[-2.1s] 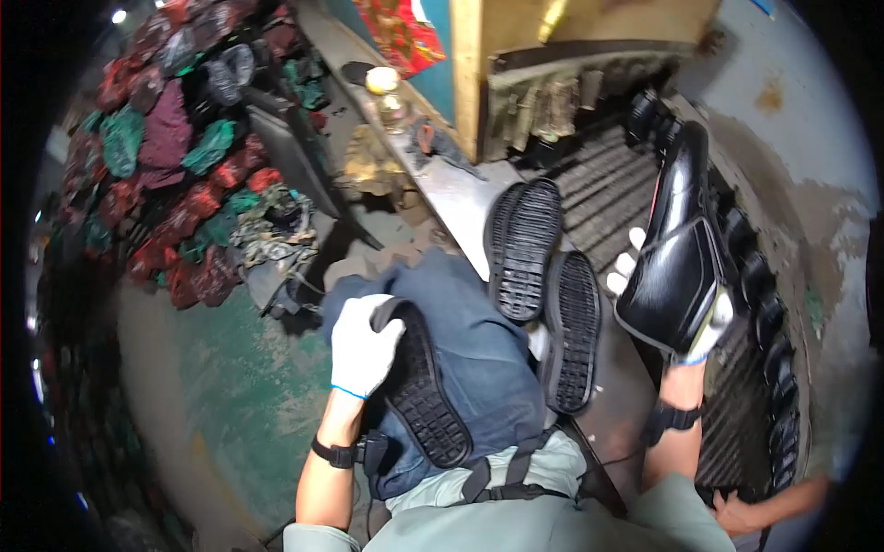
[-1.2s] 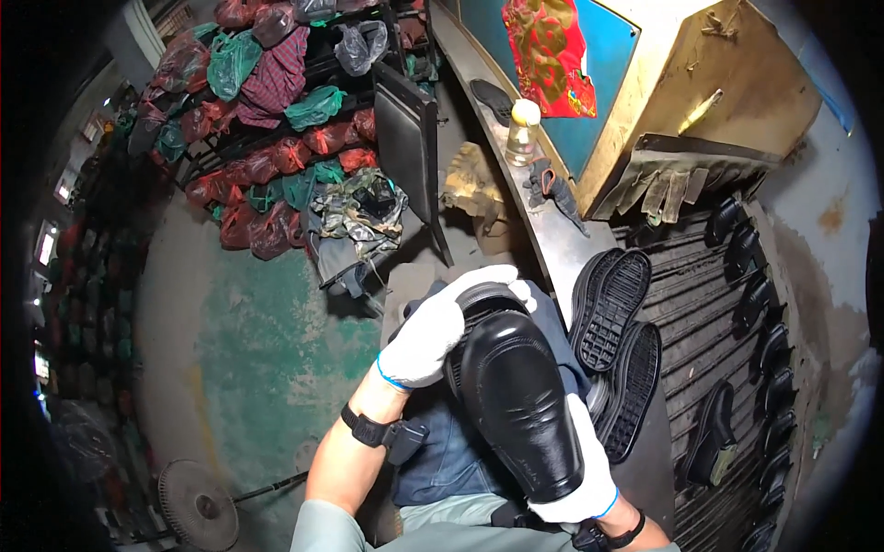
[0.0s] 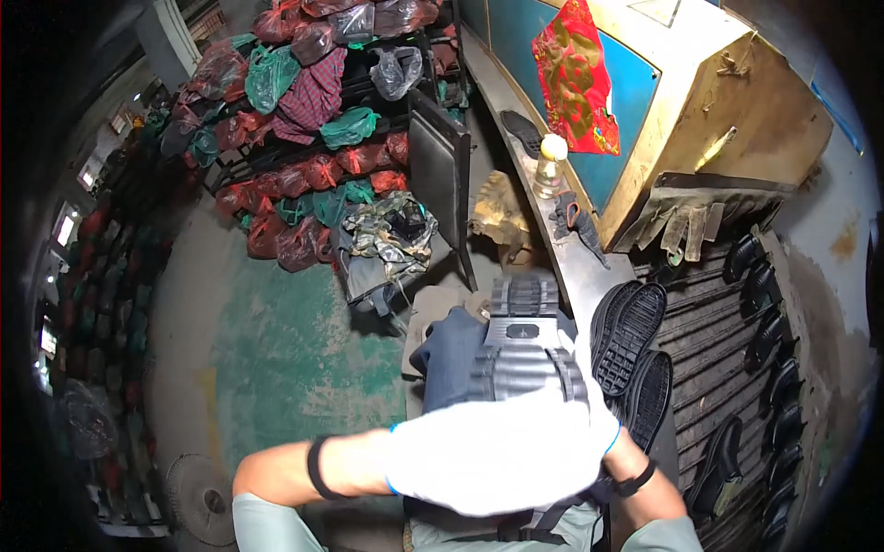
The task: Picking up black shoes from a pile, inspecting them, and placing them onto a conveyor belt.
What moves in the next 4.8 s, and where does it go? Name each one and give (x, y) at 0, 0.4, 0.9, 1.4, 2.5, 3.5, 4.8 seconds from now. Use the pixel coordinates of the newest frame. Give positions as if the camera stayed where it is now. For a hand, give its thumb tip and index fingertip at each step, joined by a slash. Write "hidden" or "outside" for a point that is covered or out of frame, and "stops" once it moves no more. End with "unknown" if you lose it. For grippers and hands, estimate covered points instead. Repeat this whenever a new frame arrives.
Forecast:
black rubber sole: (528, 366) (533, 451) (533, 456) (513, 401) (499, 433) (520, 397) (481, 436)
black leather shoe: (525, 412) (522, 409) (518, 401) (513, 394) (533, 436) (489, 433) (459, 470)
left hand: (519, 481)/(571, 450) (517, 504)/(544, 487) (506, 473)/(514, 428) (500, 415)/(475, 378) (483, 385)/(490, 361) (461, 396)/(495, 389) (408, 350)/(432, 365)
right hand: (530, 423)/(552, 341) (555, 453)/(535, 432) (551, 481)/(524, 445) (537, 433)/(540, 385) (575, 458)/(554, 402) (520, 402)/(534, 365) (525, 496)/(515, 453)

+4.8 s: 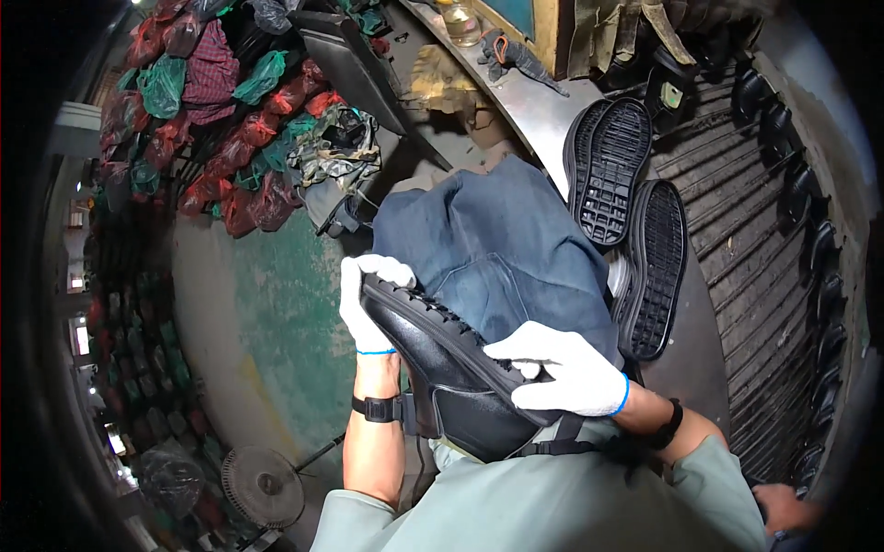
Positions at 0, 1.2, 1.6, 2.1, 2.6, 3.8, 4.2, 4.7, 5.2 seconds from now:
black rubber sole: (449, 338) (460, 315) (460, 315) (460, 315) (460, 315) hidden (489, 334) (465, 357) (471, 362)
black leather shoe: (449, 379) (518, 328) (518, 328) (518, 328) (518, 328) hidden (524, 341) (508, 349) (504, 365)
stack of black rubber soles: (608, 170) (608, 170) (614, 174) (575, 110) (319, 171) (329, 158) stops
black rubber sole: (653, 270) (655, 268) (664, 206) (625, 116) (331, 143) (338, 124) stops
yellow-handled knife: hidden hidden hidden hidden (611, 199) (611, 199) (612, 204) (628, 298) (531, 308)
left hand: (339, 264)/(370, 271) (555, 247)/(534, 209) (611, 198)/(581, 166) (560, 131)/(552, 113) (327, 175)/(310, 172) (351, 245)/(342, 208) (500, 404)/(469, 305) (489, 357)/(456, 297) (518, 438)/(453, 346)
right hand: (517, 405)/(493, 350) (663, 272)/(653, 254) (690, 213)/(661, 202) (654, 111)/(624, 107) (315, 130)/(328, 109) (609, 111)/(606, 103) (614, 219)/(620, 204) (652, 234)/(655, 272) (573, 250)/(556, 295)

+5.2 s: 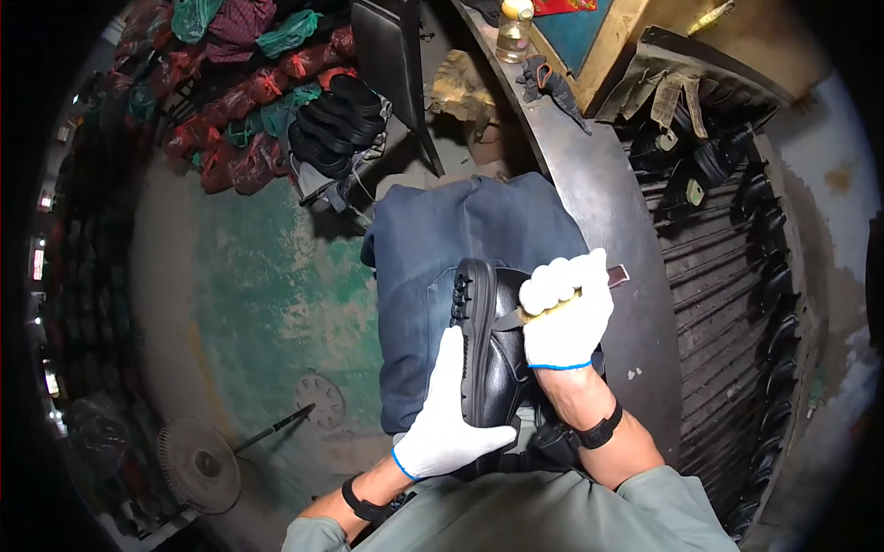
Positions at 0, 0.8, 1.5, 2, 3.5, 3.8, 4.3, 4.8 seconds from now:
black rubber sole: (471, 352) (476, 335) (488, 326) (474, 324) hidden hidden hidden hidden
black leather shoe: (503, 359) (503, 363) (528, 329) (531, 334) (754, 351) stops
yellow-handled knife: (559, 299) (575, 284) (611, 265) (603, 198) stops
blue binder clip: (563, 365) (563, 365) (563, 365) (563, 365) (646, 431) (658, 490) (652, 483) (645, 475)
left hand: (509, 434)/(452, 335) (511, 407)/(461, 315) (508, 412)/(467, 316) (509, 374)/(453, 286) (664, 437)/(674, 432) (674, 492)/(683, 491) (674, 514)/(664, 525) (686, 462)/(679, 479)
right hand: (595, 257)/(576, 293) (569, 256)/(546, 289) (632, 213)/(631, 247) (608, 229)/(610, 206) (807, 200)/(798, 196) (813, 176)/(813, 177) (766, 169)/(765, 175) (766, 156)/(764, 169)

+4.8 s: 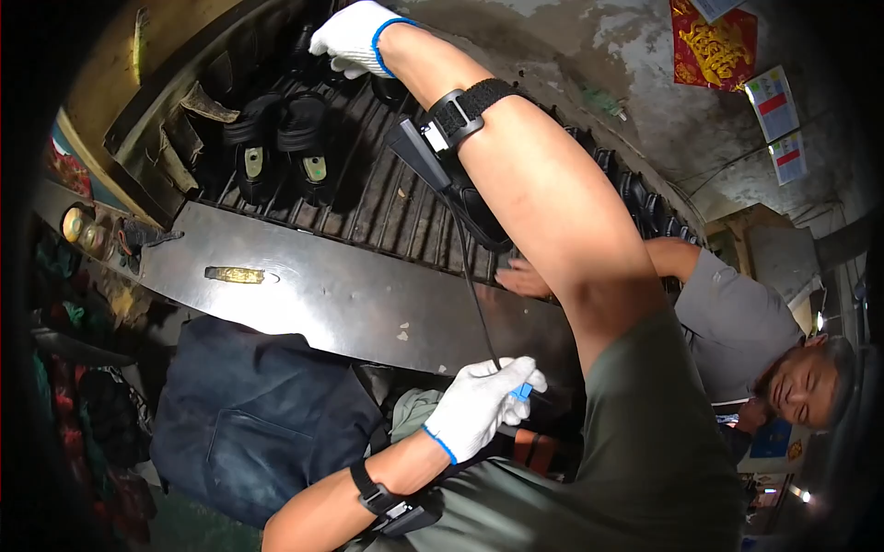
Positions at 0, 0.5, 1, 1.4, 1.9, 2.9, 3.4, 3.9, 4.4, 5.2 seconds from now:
blue binder clip: (521, 392) (527, 397) (533, 401) (538, 405) hidden hidden (479, 395) (576, 476) (527, 450) (512, 408)
left hand: (528, 364)/(541, 381) (543, 393)/(562, 385) (529, 405)/(538, 388) (539, 417)/(539, 391) (612, 428)/(581, 366) (429, 409)/(422, 409) (499, 372)/(497, 359) (617, 437)/(610, 422) (572, 416)/(566, 397) (517, 400)/(507, 375)
right hand: (300, 52)/(316, 61) (225, 225)/(223, 214) (200, 256)/(193, 249) (197, 349)/(189, 338) (190, 367)/(185, 359) (189, 376)/(186, 367) (202, 359)/(202, 351) (208, 344)/(211, 338) (208, 342)/(212, 338) outside

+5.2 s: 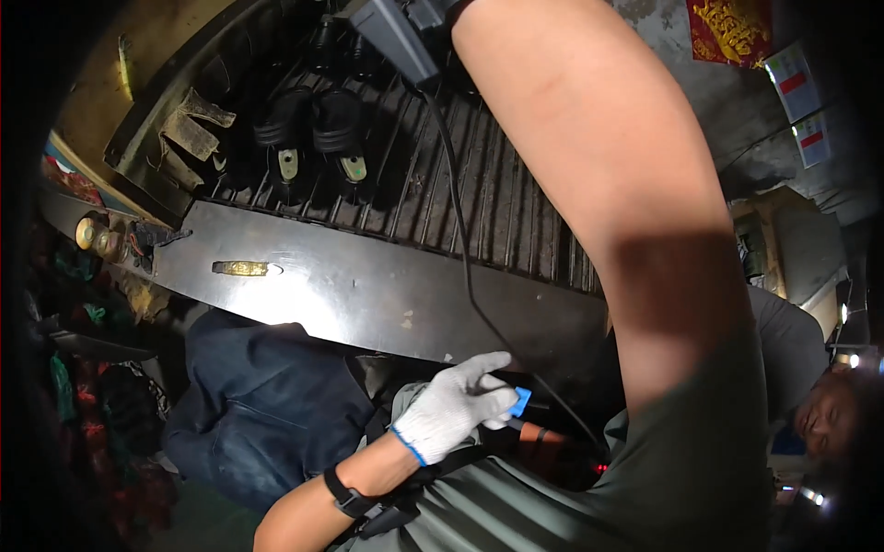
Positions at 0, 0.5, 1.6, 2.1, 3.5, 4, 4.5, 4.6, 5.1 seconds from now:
blue binder clip: (518, 402) (516, 374) (526, 378) (517, 370) (478, 546) outside (498, 549) outside (469, 542)
left hand: (509, 393)/(504, 364) (504, 377)/(506, 365) (522, 383)/(521, 350) (513, 376)/(511, 338) (585, 490)/(604, 473) (565, 501)/(597, 479) (553, 513)/(575, 487) (554, 515)/(568, 498) (535, 493)/(564, 463)
right hand: outside outside outside outside outside outside outside outside (335, 6)/(336, 16)

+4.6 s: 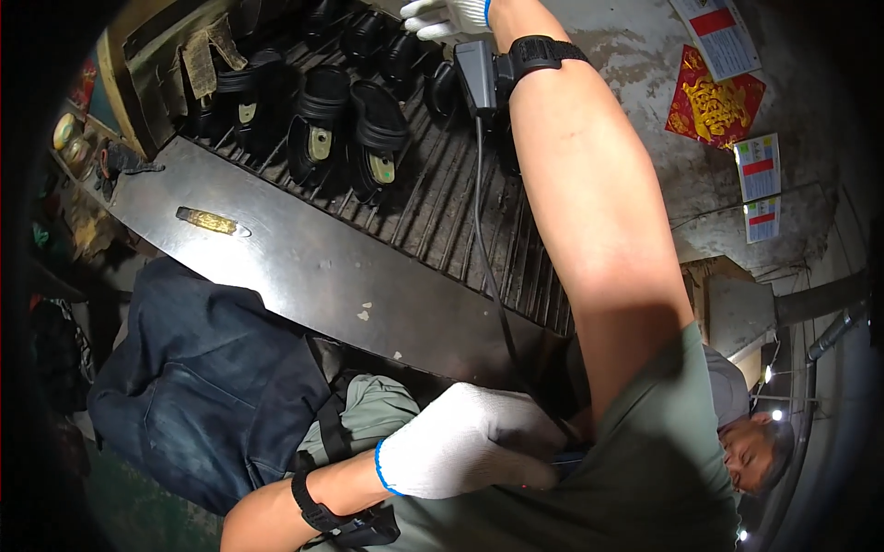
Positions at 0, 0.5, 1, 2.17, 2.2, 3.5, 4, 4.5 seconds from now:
blue binder clip: (569, 460) (553, 451) (540, 480) (577, 482) (576, 486) (535, 393) stops
black rubber sole: (380, 117) (380, 117) (380, 117) (380, 117) (380, 117) (405, 134) (306, 211) (176, 410)
black leather shoe: (377, 167) (377, 167) (377, 167) (377, 167) (377, 167) (377, 167) (377, 167) (401, 188)
left hand: (535, 477)/(546, 462) (528, 454)/(547, 432) (523, 471)/(534, 467) (539, 486)/(550, 464) (542, 489)/(551, 464) (357, 322)/(360, 278) (259, 260)/(267, 213) (118, 377)/(107, 355)
right hand: outside (404, 3)/(398, 12) (388, 16)/(384, 21) (389, 21)/(382, 23) (389, 22)/(382, 23) (411, 137)/(412, 140) (366, 273)/(390, 191) (397, 180)/(397, 167)

